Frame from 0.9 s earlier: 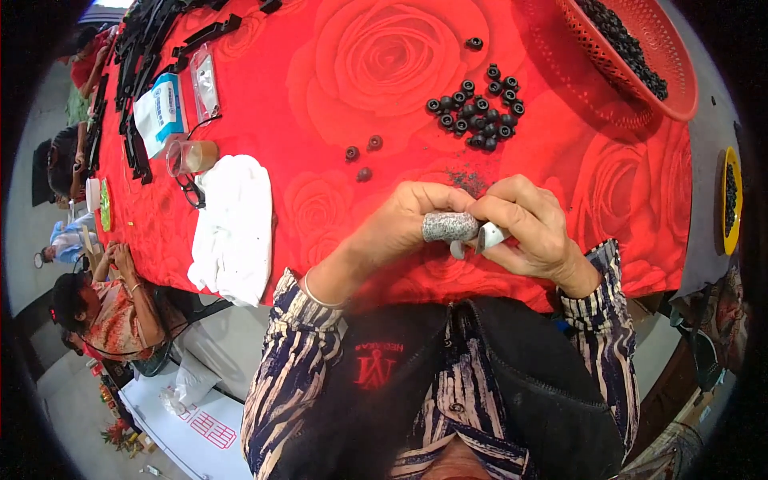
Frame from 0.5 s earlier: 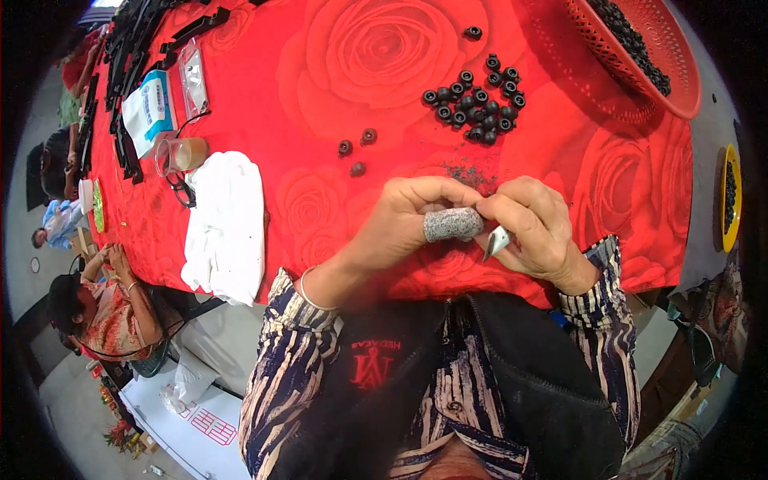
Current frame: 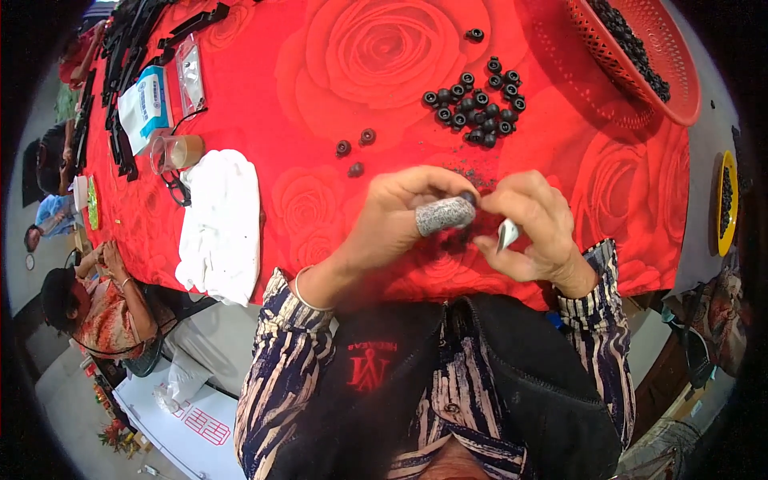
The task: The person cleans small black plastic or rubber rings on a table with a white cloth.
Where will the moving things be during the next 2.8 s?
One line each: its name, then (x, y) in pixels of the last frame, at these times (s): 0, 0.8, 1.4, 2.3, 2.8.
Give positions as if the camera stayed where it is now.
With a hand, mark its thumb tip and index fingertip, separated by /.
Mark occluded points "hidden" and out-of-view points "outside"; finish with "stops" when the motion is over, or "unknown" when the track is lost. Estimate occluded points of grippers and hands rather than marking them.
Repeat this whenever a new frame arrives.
metal trimming blade: (506, 234) (488, 189) (486, 188) (482, 191) (481, 194)
right hand: (483, 230)/(485, 193) (490, 199)/(487, 174) (490, 197)/(484, 173) (492, 200)/(481, 177) (486, 207)/(480, 183)

